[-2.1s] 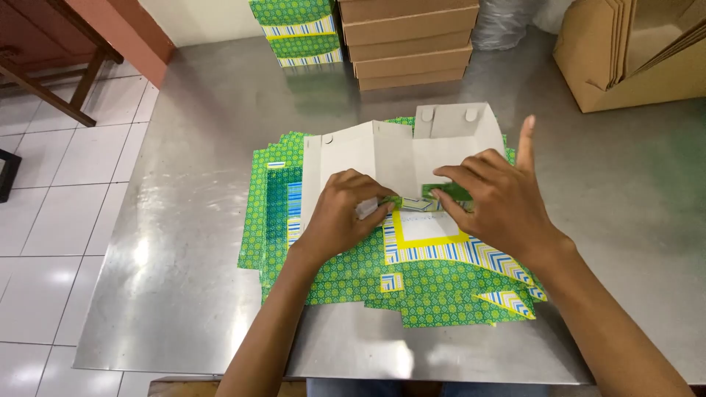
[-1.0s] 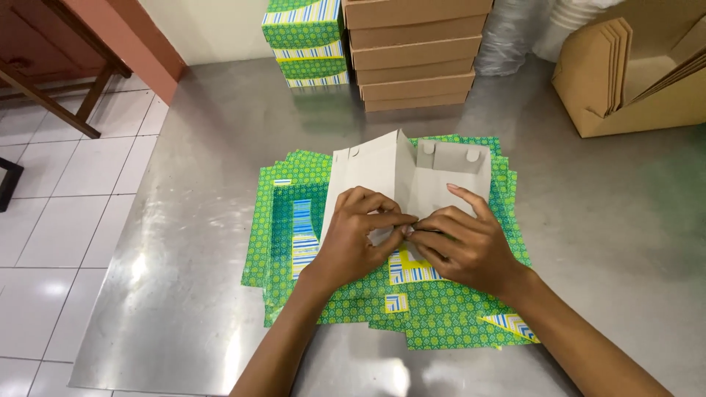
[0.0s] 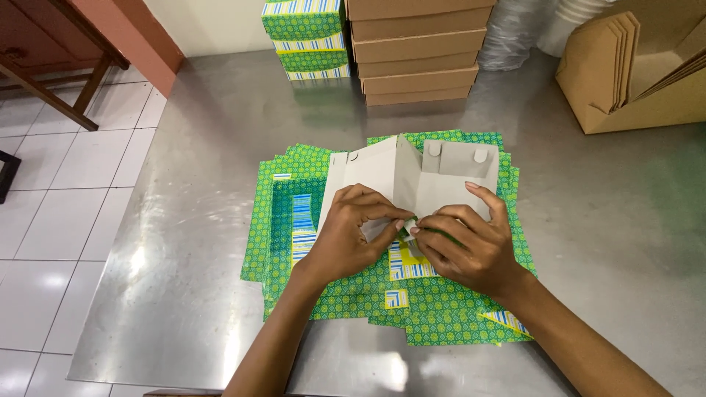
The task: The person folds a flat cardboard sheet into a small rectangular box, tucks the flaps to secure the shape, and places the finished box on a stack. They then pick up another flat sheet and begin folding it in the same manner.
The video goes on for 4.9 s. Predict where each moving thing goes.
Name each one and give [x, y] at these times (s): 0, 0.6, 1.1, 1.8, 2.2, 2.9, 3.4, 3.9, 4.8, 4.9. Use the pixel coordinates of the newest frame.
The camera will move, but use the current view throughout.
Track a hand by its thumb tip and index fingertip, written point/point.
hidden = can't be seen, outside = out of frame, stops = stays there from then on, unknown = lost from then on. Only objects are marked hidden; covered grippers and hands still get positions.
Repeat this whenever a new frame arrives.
green patterned cardboard box: [410, 190] [414, 190] [420, 192] [420, 200] [421, 191] [421, 204] [421, 203] [451, 210] [439, 193] [438, 191]
left hand: [400, 224]/[410, 217] [411, 249]/[413, 225] [411, 256]/[419, 241] [415, 248]/[420, 248] [386, 222]/[390, 224] [369, 210]/[381, 207] [364, 203]/[370, 195] [394, 222]/[403, 208] [380, 205]/[393, 189] [386, 206]/[401, 196]
right hand: [417, 226]/[419, 240] [419, 234]/[423, 235] [429, 245]/[426, 247] [445, 214]/[447, 226] [448, 216]/[461, 254] [456, 213]/[454, 221] [437, 258]/[456, 267] [409, 270]/[403, 267] [438, 228]/[435, 218] [440, 221]/[438, 210]

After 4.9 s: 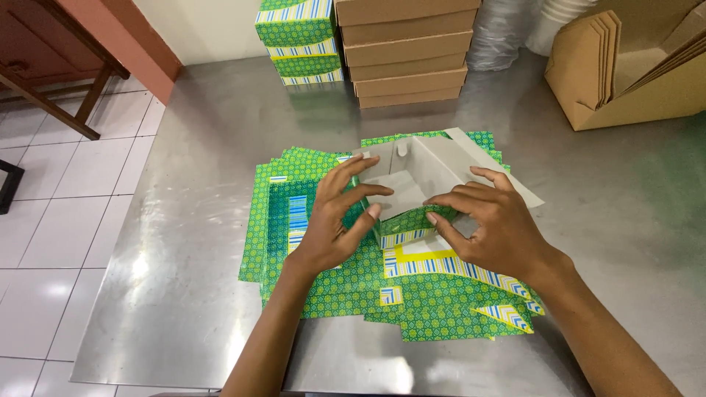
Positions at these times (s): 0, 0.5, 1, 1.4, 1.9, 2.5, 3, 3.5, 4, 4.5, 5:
green patterned cardboard box: [428, 187] [428, 186] [421, 186] [415, 186] [411, 183] [416, 182] [414, 182] [408, 182] [419, 188] [429, 194] [422, 192]
left hand: [376, 203]/[391, 193] [391, 211]/[391, 216] [368, 200]/[371, 198] [393, 218]/[391, 209] [378, 212]/[382, 206] [392, 224]/[396, 217] [410, 222]/[414, 224] [414, 220]/[418, 225] [420, 229]/[421, 236] [428, 242]/[430, 253] [421, 234]/[422, 234]
right hand: [431, 217]/[429, 207] [436, 211]/[428, 195] [485, 199]/[449, 168] [440, 217]/[426, 206] [435, 226]/[441, 222] [437, 199]/[442, 203] [437, 211]/[434, 207] [433, 214]/[426, 209] [441, 216]/[431, 213] [441, 233]/[433, 235] [430, 225]/[426, 228]

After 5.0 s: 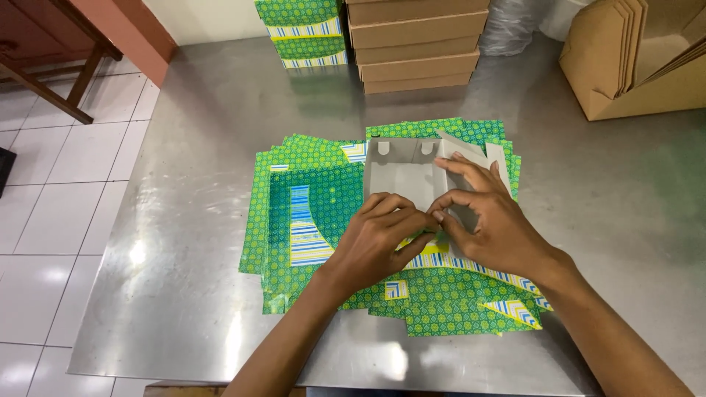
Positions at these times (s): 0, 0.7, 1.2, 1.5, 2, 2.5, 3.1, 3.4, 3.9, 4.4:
green patterned cardboard box: [432, 185] [401, 168] [412, 165] [417, 146] [454, 142] [436, 167] [393, 203] [406, 202] [404, 201] [401, 194]
left hand: [430, 229]/[432, 229] [404, 206]/[407, 201] [415, 218]/[424, 208] [422, 230]/[433, 202] [408, 207]/[398, 188] [439, 241]/[433, 231] [434, 247]/[427, 230] [439, 234]/[425, 236] [424, 218]/[404, 220] [419, 222]/[408, 233]
right hand: [440, 220]/[435, 222] [443, 202]/[439, 205] [450, 187]/[456, 225] [455, 170]/[454, 159] [483, 153]/[511, 137] [489, 168]/[485, 178] [457, 219]/[420, 201] [468, 205]/[429, 182] [470, 203]/[469, 193] [460, 209]/[454, 204]

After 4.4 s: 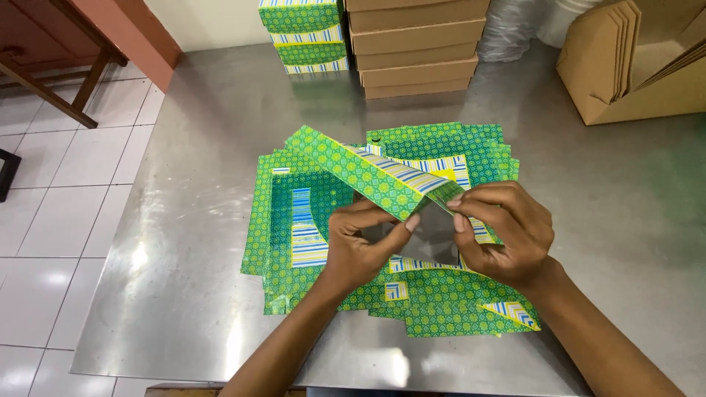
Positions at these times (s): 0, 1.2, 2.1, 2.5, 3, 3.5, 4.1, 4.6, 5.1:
green patterned cardboard box: [399, 196] [392, 195] [384, 193] [383, 194] [385, 188] [385, 191] [421, 202] [422, 190] [429, 154]
left hand: [417, 223]/[406, 234] [422, 223]/[420, 221] [419, 220]/[419, 219] [423, 222]/[421, 220] [420, 218]/[414, 214] [418, 216]/[410, 213] [386, 216]/[367, 193] [365, 188]/[350, 172] [383, 158]/[382, 146]
right hand: [457, 211]/[451, 206] [450, 210]/[449, 207] [448, 206]/[451, 203] [447, 212]/[446, 210] [436, 213]/[438, 211] [435, 211]/[442, 207] [509, 166]/[518, 163] [486, 146]/[491, 138] [487, 112]/[505, 109]

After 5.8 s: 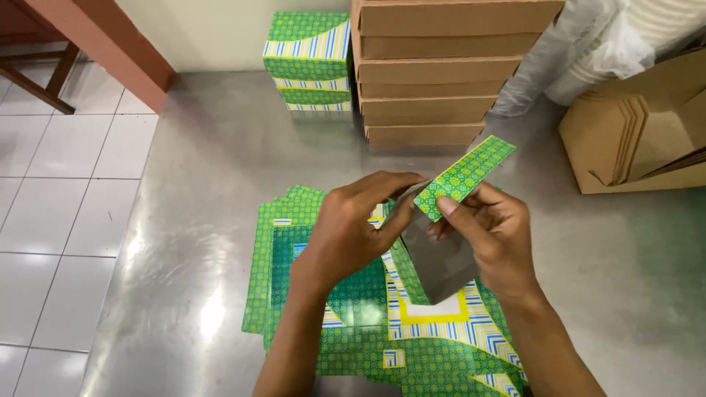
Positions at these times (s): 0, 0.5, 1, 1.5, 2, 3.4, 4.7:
green patterned cardboard box: [441, 226] [433, 229] [445, 220] [439, 221] [442, 220] [426, 218] [468, 159]
left hand: [408, 195]/[428, 176] [415, 217]/[420, 204] [420, 212]/[424, 201] [417, 211]/[420, 203] [420, 218]/[427, 206] [358, 173]/[362, 153] [448, 253]/[389, 159]
right hand: [440, 202]/[441, 207] [442, 204]/[447, 195] [441, 210]/[450, 201] [441, 208]/[446, 200] [437, 209]/[442, 202] [492, 184]/[509, 154] [521, 160]/[530, 131]

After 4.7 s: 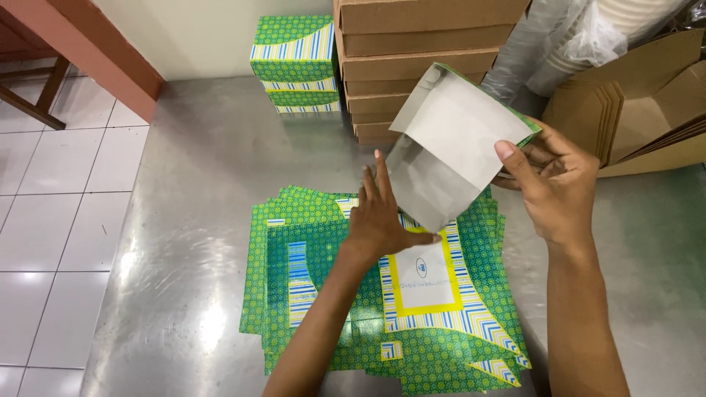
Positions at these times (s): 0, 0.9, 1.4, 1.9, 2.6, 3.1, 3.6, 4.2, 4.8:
green patterned cardboard box: [452, 149] [455, 127] [406, 154] [401, 151] [449, 131] [431, 127] [414, 125] stops
left hand: [439, 243]/[377, 154] [427, 203]/[371, 118] [437, 221]/[358, 131] [375, 155]/[320, 134] [335, 146]/[378, 133] [399, 162]/[360, 113] [400, 164]/[357, 117] [390, 162]/[356, 118] [418, 177]/[361, 117]
right hand: [501, 145]/[508, 118] [514, 150]/[532, 113] [424, 204]/[444, 157] [421, 208]/[438, 163] [512, 168]/[531, 132] [463, 181]/[493, 137] [436, 190]/[445, 151] [413, 199]/[421, 161] [414, 203]/[419, 155]

